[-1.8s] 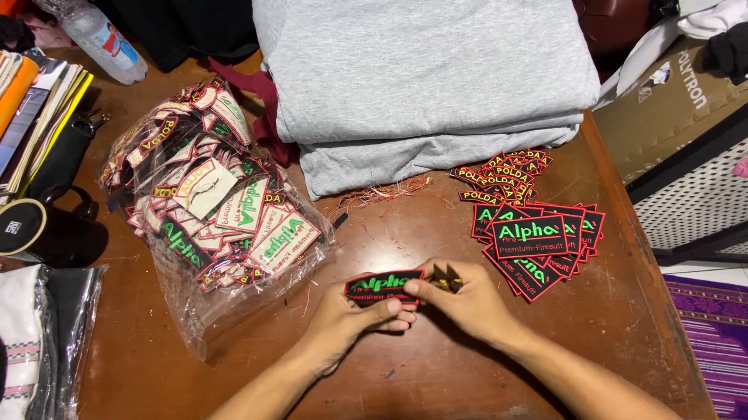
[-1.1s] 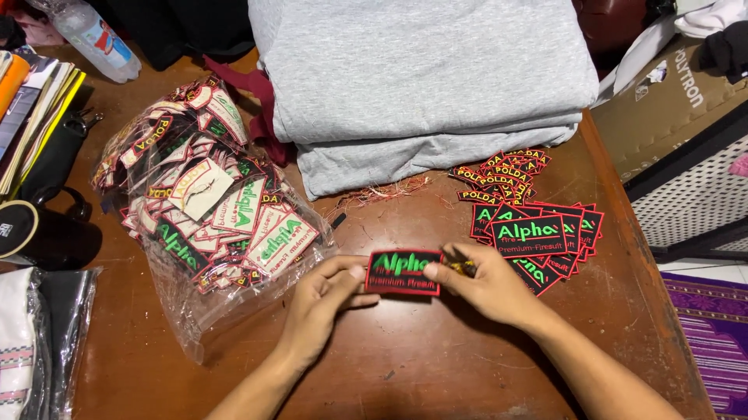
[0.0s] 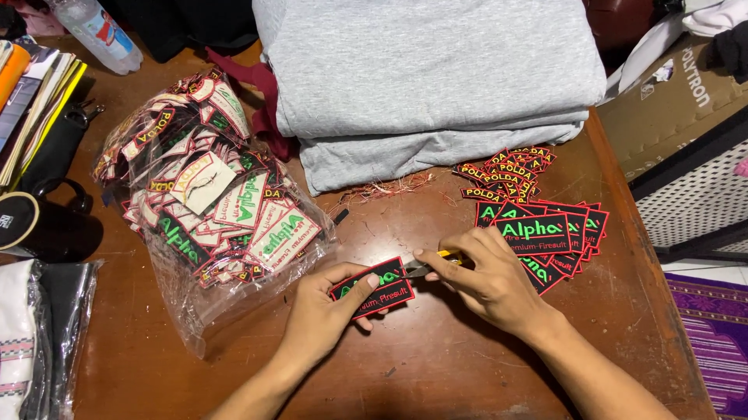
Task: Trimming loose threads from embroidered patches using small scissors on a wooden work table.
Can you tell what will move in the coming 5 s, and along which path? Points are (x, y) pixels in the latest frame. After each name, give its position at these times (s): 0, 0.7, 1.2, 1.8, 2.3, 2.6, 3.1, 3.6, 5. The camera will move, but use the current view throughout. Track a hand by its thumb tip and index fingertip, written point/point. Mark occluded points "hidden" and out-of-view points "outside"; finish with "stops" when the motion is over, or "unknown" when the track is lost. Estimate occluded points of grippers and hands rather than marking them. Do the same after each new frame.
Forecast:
small stack of black Alpha patches with red borders: (372, 289) (374, 292) (375, 293) (376, 294) (374, 293) (378, 297) (387, 307) (389, 304) (375, 290)
yellow-handled thread snips: (437, 259) (434, 265) (433, 266) (434, 266) (443, 255) (439, 262) (425, 306) (448, 279) (432, 265)
left hand: (376, 279)/(382, 282) (379, 282)/(386, 287) (381, 282)/(388, 286) (381, 283)/(390, 288) (380, 282)/(388, 285) (385, 285)/(391, 290) (396, 298)/(404, 298) (393, 294)/(400, 296) (378, 279)/(385, 285)
right hand: (433, 278)/(419, 254) (432, 279)/(417, 263) (432, 279)/(417, 264) (436, 276)/(420, 263) (438, 274)/(426, 248) (441, 271)/(423, 255) (417, 304)/(406, 293) (427, 291)/(425, 280) (424, 281)/(414, 259)

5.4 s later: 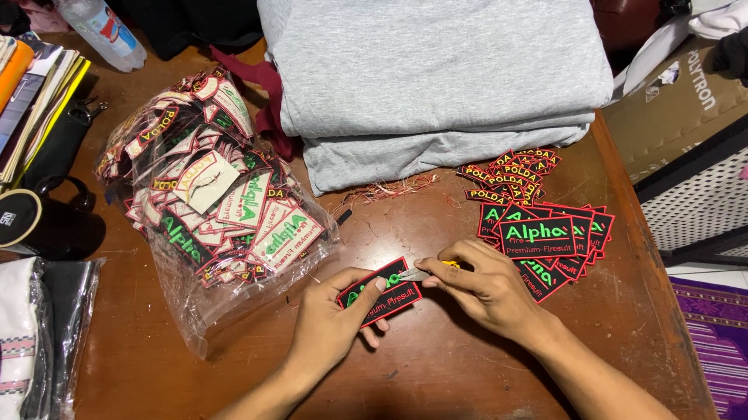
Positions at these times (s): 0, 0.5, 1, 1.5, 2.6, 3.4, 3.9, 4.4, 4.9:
right hand: (429, 285)/(418, 263) (426, 285)/(419, 264) (434, 269)/(425, 247) (433, 279)/(426, 256) (441, 279)/(425, 262) (439, 279)/(422, 261) (430, 282)/(423, 263) (429, 280)/(423, 262) (439, 278)/(428, 264)

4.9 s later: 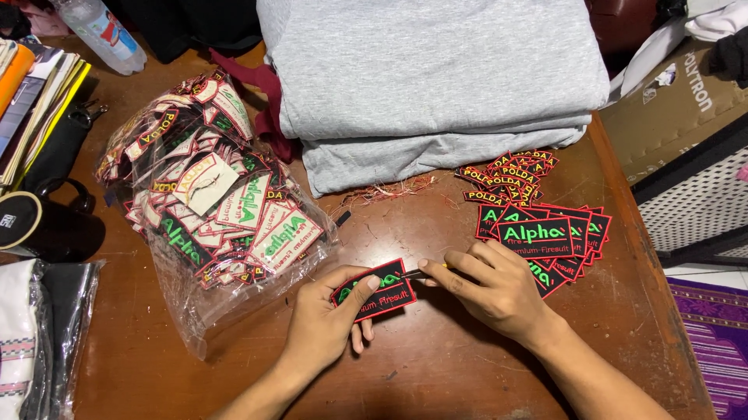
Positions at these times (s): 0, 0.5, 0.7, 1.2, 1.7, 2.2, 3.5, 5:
yellow-handled thread snips: (436, 270) (435, 273) (433, 274) (430, 274) (426, 289) (427, 285) (434, 268) (431, 283)
right hand: (437, 279)/(427, 264) (434, 285)/(423, 268) (431, 288)/(420, 269) (426, 290)/(419, 262) (432, 291)/(416, 279) (434, 288)/(414, 276) (433, 280)/(423, 256) (429, 295)/(415, 281)

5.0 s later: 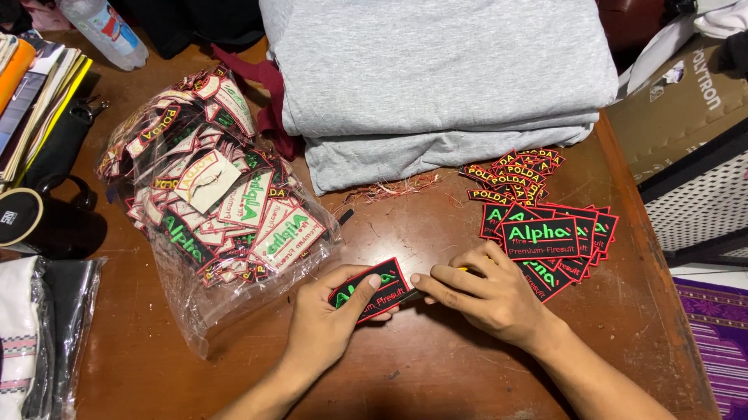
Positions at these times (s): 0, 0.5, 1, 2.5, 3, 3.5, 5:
yellow-handled thread snips: (435, 283) (438, 270) (436, 275) (447, 262) (442, 274) stops
right hand: (432, 296)/(418, 281) (436, 282)/(428, 264) (435, 286)/(424, 268) (450, 271)/(440, 254) (440, 285)/(430, 266) (435, 289)/(423, 272) (439, 281)/(428, 264)

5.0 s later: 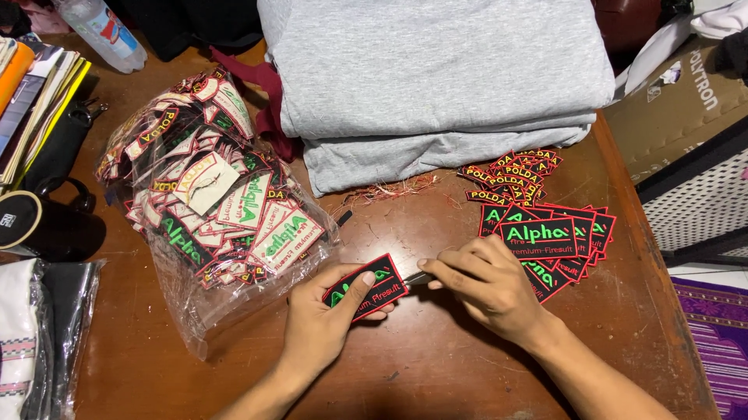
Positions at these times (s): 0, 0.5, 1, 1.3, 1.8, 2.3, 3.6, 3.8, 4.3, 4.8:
small stack of black Alpha patches with red borders: (365, 288) (368, 292) (368, 290) (366, 289) (365, 288) (368, 292) (372, 291) stops
yellow-handled thread snips: (437, 273) (431, 279) (433, 276) (442, 267) (436, 272) (431, 278) (429, 274) (427, 276) (428, 288) (434, 271)
left hand: (371, 277)/(379, 271) (373, 279)/(384, 276) (373, 277)/(382, 274) (371, 277)/(379, 273) (371, 276)/(380, 272) (374, 279)/(384, 276) stops
right hand: (438, 281)/(427, 265) (430, 290)/(419, 271) (435, 282)/(422, 269) (439, 278)/(430, 262) (434, 283)/(423, 266) (432, 285)/(419, 272) (429, 289)/(417, 268) (436, 289)/(411, 273) (430, 299)/(410, 288) (427, 286)/(418, 264)

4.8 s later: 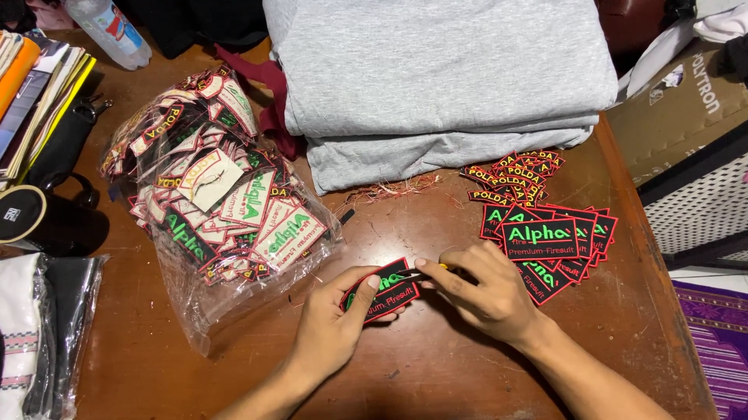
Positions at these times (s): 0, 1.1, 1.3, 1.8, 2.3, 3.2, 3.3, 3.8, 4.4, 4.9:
small stack of black Alpha patches with red borders: (380, 292) (381, 295) (381, 295) (387, 300) (402, 303) (398, 304) (397, 306) stops
yellow-handled thread snips: (436, 270) (437, 285) (434, 272) (440, 305) (431, 314) (434, 266) (431, 268) (435, 269) (430, 275) (430, 276)
left hand: (377, 282)/(390, 274) (379, 282)/(394, 282) (379, 283)/(393, 276) (387, 290)/(394, 282) (404, 302)/(400, 296) (390, 287)/(394, 288) (385, 286)/(397, 286) stops
right hand: (429, 285)/(420, 263) (436, 292)/(421, 283) (422, 290)/(419, 265) (412, 303)/(417, 295) (412, 302)/(420, 299) (430, 280)/(425, 260) (429, 285)/(420, 261) (437, 287)/(427, 262) (434, 286)/(421, 273) (435, 285)/(421, 274)

